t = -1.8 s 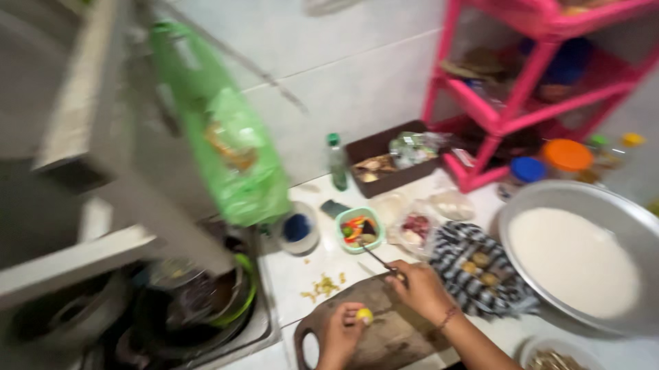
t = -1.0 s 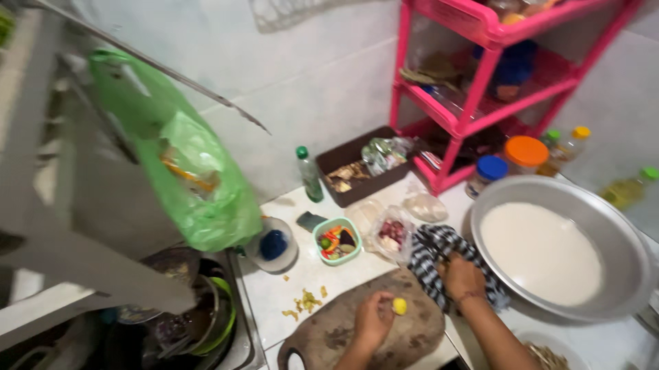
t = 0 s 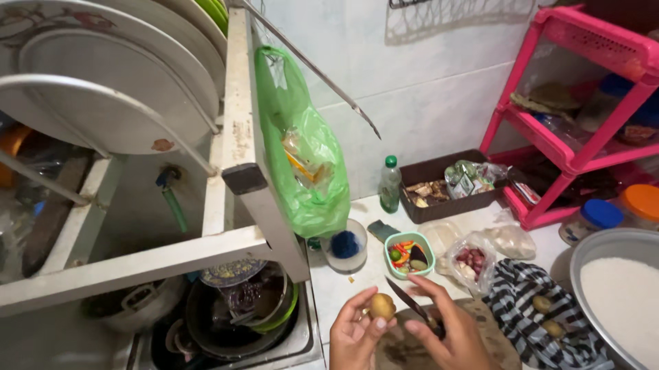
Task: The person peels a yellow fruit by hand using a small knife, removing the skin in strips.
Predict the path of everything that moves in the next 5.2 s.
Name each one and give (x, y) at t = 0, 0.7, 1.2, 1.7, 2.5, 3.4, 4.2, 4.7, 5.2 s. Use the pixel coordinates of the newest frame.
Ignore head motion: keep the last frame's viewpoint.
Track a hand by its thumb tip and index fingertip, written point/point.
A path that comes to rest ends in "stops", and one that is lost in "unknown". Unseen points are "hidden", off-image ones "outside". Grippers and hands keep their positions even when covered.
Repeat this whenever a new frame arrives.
small dark-bladed knife: (410, 301) (357, 304) (359, 306) (353, 302) (354, 285) (350, 286) (356, 289) (353, 296) (360, 292)
small brown-skinned yellow fruit: (382, 306) (356, 303) (357, 307) (359, 317) (327, 313) (331, 311) (344, 306) stops
left hand: (383, 318)/(373, 291) (360, 315)/(351, 293) (356, 317)/(350, 296) (358, 322)/(354, 302) (324, 316)/(317, 299) (327, 314)/(323, 299) (337, 310)/(337, 294) stops
right hand: (408, 324)/(405, 288) (385, 325)/(372, 291) (385, 326)/(368, 296) (378, 322)/(366, 298) (375, 306)/(362, 281) (379, 321)/(343, 293) (385, 318)/(366, 282) (376, 318)/(362, 288) (382, 317)/(368, 286)

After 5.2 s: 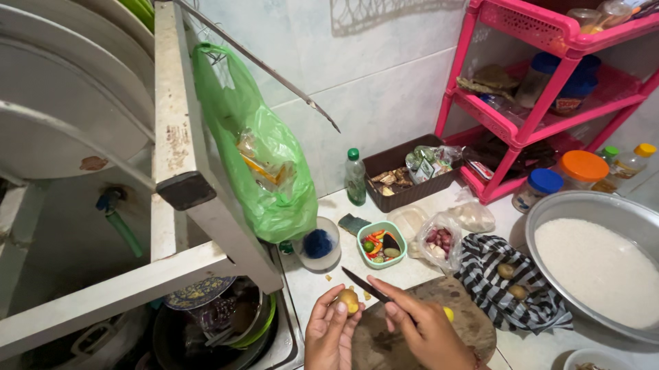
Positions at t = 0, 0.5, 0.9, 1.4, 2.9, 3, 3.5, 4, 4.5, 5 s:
small dark-bladed knife: (364, 285) (352, 308) (351, 306) (354, 305) (362, 305) (361, 304) (357, 308) (357, 304) (357, 297) (351, 270)
small brown-skinned yellow fruit: (348, 300) (348, 301) (349, 300) (351, 298) (354, 304) (355, 307) (352, 301) (355, 301) (359, 310) (338, 303)
left hand: (343, 306)/(341, 289) (344, 307)/(341, 291) (344, 305)/(340, 292) (346, 307)/(342, 288) (352, 314)/(346, 292) (356, 315)/(349, 294) (352, 312)/(345, 291) (354, 314)/(348, 291) (358, 315)/(347, 288) (332, 308)/(327, 294)
right hand: (387, 308)/(372, 278) (380, 327)/(366, 295) (377, 324)/(361, 293) (380, 320)/(368, 290) (386, 320)/(370, 291) (384, 320)/(369, 294) (384, 329)/(366, 291) (383, 320)/(365, 286) (380, 312)/(369, 290) (375, 297)/(358, 266)

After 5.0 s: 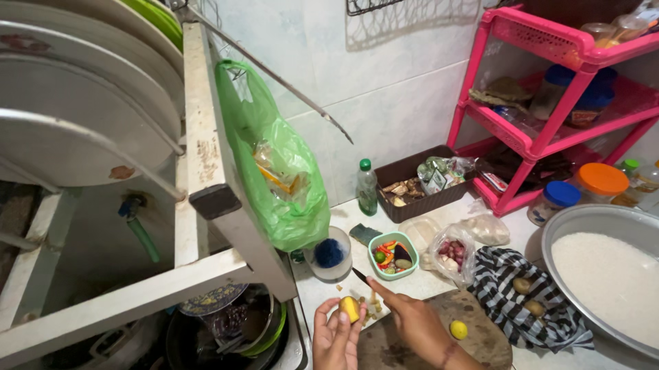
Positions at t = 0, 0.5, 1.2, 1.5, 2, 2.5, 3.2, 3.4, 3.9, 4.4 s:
small dark-bladed knife: (364, 277) (355, 319) (361, 313) (362, 308) (364, 309) (366, 312) (370, 311) (369, 311) (362, 315) (368, 322)
small brown-skinned yellow fruit: (349, 309) (350, 306) (356, 305) (362, 313) (367, 316) (365, 319) (362, 318) (364, 317) (361, 309) (358, 313)
left hand: (344, 314)/(338, 300) (347, 318)/(344, 298) (355, 318)/(347, 298) (361, 321)/(352, 302) (363, 322)/(356, 300) (360, 325)/(357, 296) (354, 322)/(357, 301) (353, 322)/(359, 299) (358, 319)/(354, 299) (354, 321)/(352, 304)
right hand: (388, 305)/(371, 274) (386, 339)/(365, 300) (386, 329)/(373, 298) (387, 324)/(376, 298) (391, 323)/(376, 297) (391, 325)/(375, 298) (393, 326)/(377, 299) (394, 323)/(382, 300) (389, 331)/(378, 302) (398, 339)/(376, 306)

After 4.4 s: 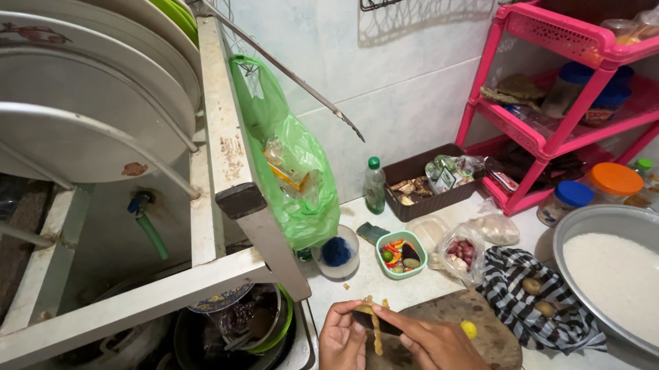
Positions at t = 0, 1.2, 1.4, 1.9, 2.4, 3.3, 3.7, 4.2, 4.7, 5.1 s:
small dark-bladed knife: (375, 323) (371, 313) (372, 318) (369, 312) (373, 288) (366, 322) (362, 311) (372, 319) (372, 311) (376, 293)
small brown-skinned yellow fruit: (364, 313) (364, 312) (361, 309) (366, 314) (355, 308) (362, 315) (366, 322) (369, 312) (370, 321) (378, 318)
left hand: (361, 321)/(358, 305) (372, 322)/(356, 298) (365, 318)/(358, 296) (364, 318)/(368, 302) (350, 309)/(351, 295) (361, 327)/(357, 305) (367, 326)/(364, 314) (368, 322)/(363, 302) (376, 329)/(366, 310) (382, 331)/(371, 306)
right hand: (406, 340)/(383, 307) (396, 331)/(379, 301) (398, 336)/(381, 304) (397, 325)/(384, 298) (395, 313)/(379, 286) (401, 345)/(376, 303) (393, 332)/(376, 305) (400, 338)/(383, 303) (399, 328)/(383, 303) (404, 314)/(391, 291)

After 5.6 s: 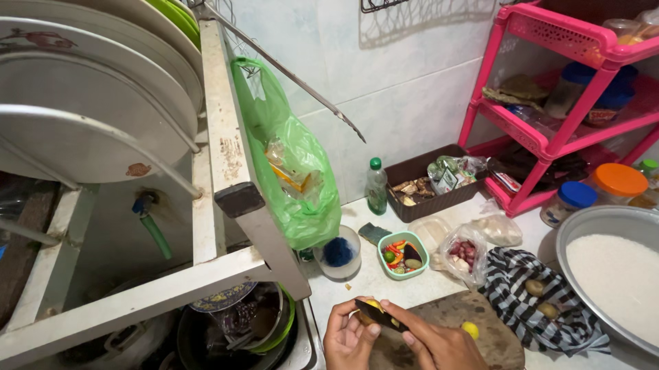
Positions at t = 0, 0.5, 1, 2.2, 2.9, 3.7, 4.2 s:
small dark-bladed knife: (379, 314) (378, 309) (377, 308) (371, 316) (374, 316) (366, 309) (374, 318)
left hand: (377, 325)/(363, 303) (371, 318)/(364, 298) (378, 322)/(372, 304) (364, 320)/(350, 296) (370, 322)/(354, 297) (374, 327)/(361, 300) (371, 327)/(360, 304)

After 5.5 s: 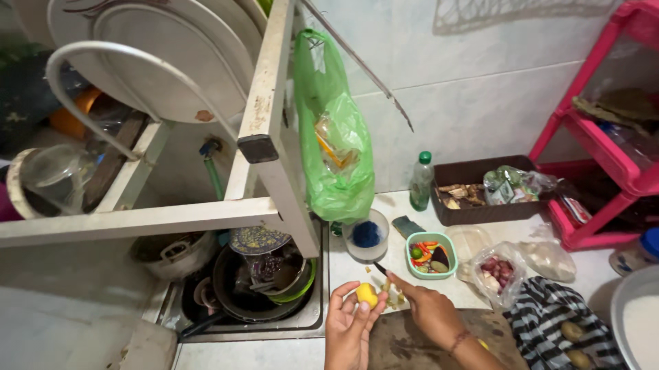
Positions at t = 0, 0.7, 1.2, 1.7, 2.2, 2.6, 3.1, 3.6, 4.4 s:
small dark-bladed knife: (382, 270) (376, 300) (382, 295) (396, 292) (386, 299) (385, 296) (395, 279) (388, 293) (386, 294)
small brown-skinned yellow fruit: (367, 296) (371, 292) (383, 296) (385, 295) (378, 287) (376, 288) (393, 295) (386, 290) (384, 293)
left hand: (367, 302)/(359, 284) (378, 304)/(362, 289) (386, 308)/(375, 291) (382, 305)/(375, 280) (387, 303)/(370, 279) (380, 302)/(368, 280) (392, 303)/(386, 279) (390, 302)/(381, 278) (390, 302)/(379, 282)
right hand: (404, 295)/(389, 269) (404, 321)/(391, 288) (411, 315)/(397, 283) (425, 310)/(412, 282) (415, 321)/(401, 292) (413, 317)/(399, 286) (422, 301)/(407, 274) (422, 319)/(402, 284) (415, 317)/(404, 286)

